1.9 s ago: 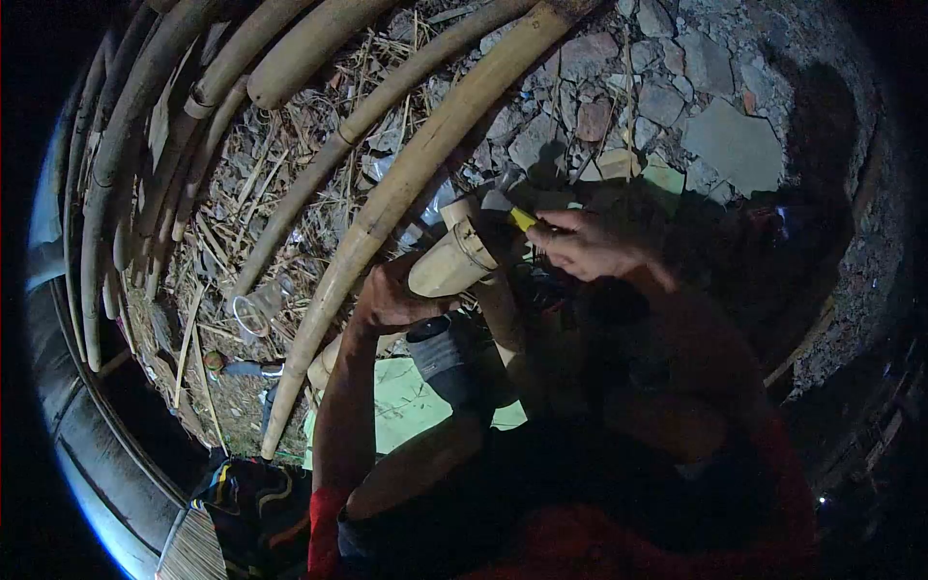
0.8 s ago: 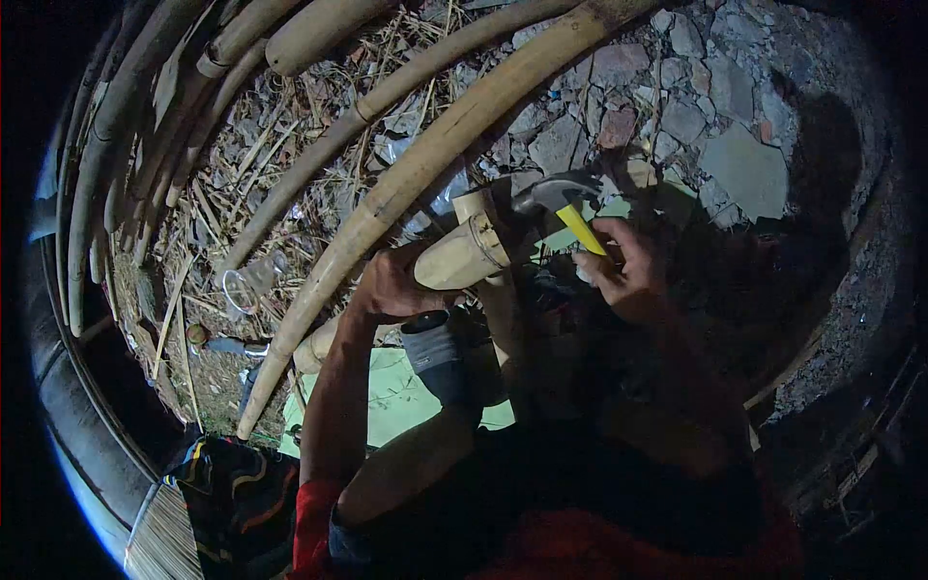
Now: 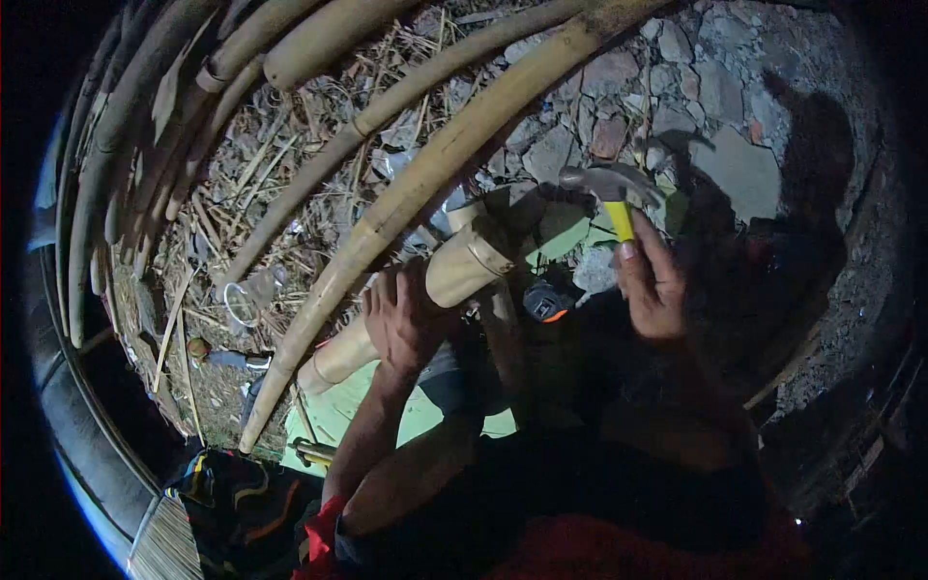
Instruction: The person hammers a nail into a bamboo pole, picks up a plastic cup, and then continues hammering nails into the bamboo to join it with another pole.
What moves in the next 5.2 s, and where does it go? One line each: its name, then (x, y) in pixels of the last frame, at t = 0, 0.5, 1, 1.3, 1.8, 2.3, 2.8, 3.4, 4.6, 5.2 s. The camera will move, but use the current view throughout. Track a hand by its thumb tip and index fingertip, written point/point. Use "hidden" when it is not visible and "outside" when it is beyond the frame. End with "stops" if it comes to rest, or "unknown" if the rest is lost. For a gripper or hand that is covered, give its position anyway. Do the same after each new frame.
claw hammer with yellow handle: (621, 220) (577, 337) (539, 343) (552, 307) (537, 308) (538, 280) (536, 286) (539, 285) (662, 210) (662, 210)
short thick bamboo section: (413, 306) (428, 322) (435, 323) (434, 315) (434, 305) (431, 297) (425, 289) (419, 290) (406, 252) (403, 262)
left hand: (460, 305)/(420, 257) (474, 316)/(436, 281) (468, 332)/(444, 276) (467, 322)/(437, 268) (472, 304)/(440, 254) (464, 294)/(429, 246) (445, 304)/(410, 269) (416, 344)/(379, 304) (417, 302)/(364, 267) (467, 314)/(449, 293)
right hand: (624, 251)/(624, 213) (591, 350)/(579, 326) (554, 356)/(549, 334) (565, 319)/(558, 297) (554, 322)/(540, 294) (549, 292)/(541, 264) (545, 302)/(558, 308) (560, 305)/(545, 299) (578, 262)/(588, 250) (570, 275)/(575, 270)

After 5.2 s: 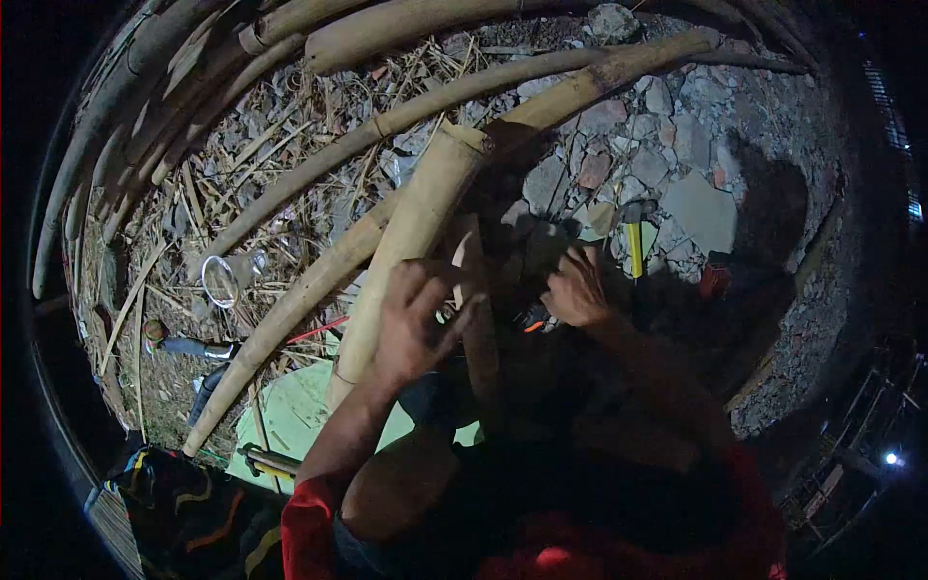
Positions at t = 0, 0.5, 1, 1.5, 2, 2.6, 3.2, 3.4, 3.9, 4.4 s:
claw hammer with yellow handle: (634, 239) (634, 239) (641, 239) (647, 236) (523, 234) (527, 215) (517, 244) (515, 242) (522, 230) (537, 275)
short thick bamboo section: (405, 249) (405, 249) (405, 249) (409, 247) (417, 250) (419, 250) (408, 277) (409, 276) (413, 259) (412, 247)
left hand: (473, 302)/(462, 278) (473, 312)/(478, 292) (204, 285)/(184, 283) (434, 250)/(400, 200) (451, 257)/(414, 214) (454, 261)/(414, 212) (416, 322)/(377, 293) (419, 315)/(379, 289) (430, 299)/(384, 274) (462, 251)/(488, 215)
right hand: (549, 290)/(554, 285) (499, 314)/(501, 294) (640, 247)/(661, 230) (637, 259)/(647, 246) (542, 248)/(544, 253) (534, 212)/(552, 237) (522, 257)/(538, 276) (521, 256)/(540, 275) (521, 243)/(534, 262) (539, 293)/(564, 292)

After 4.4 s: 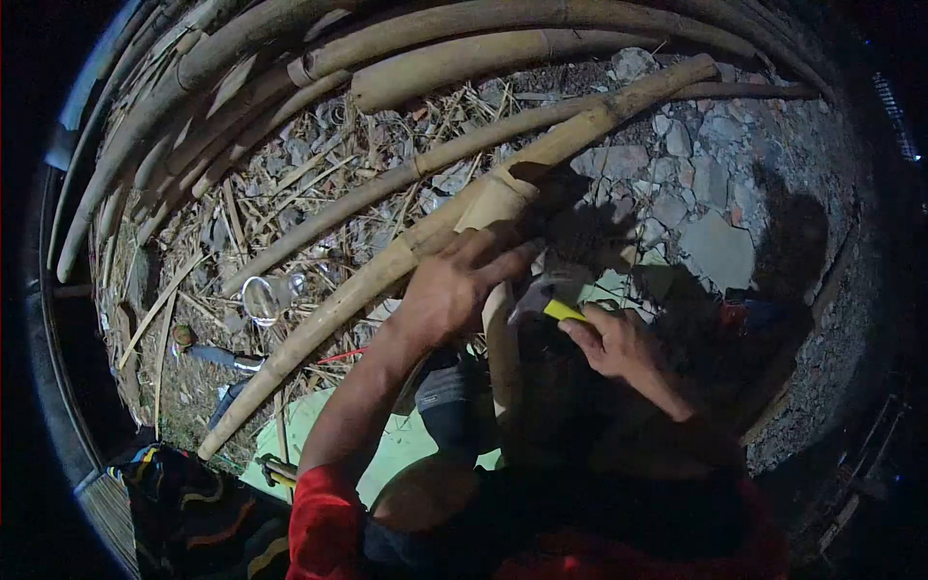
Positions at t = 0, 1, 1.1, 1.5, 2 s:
claw hammer with yellow handle: (563, 312) (624, 290) (636, 284) (647, 273) (649, 281)
short thick bamboo section: (448, 281) (437, 297) (437, 297) (435, 307) (243, 365)
left hand: (497, 288)/(521, 258) (245, 293)/(234, 284) (255, 292)/(233, 282) (435, 348)/(401, 297) (156, 375)/(192, 327)
right hand: (564, 328)/(587, 328) (629, 303)/(643, 300) (636, 298)/(648, 296) (643, 286)/(652, 290) (646, 292)/(651, 291)

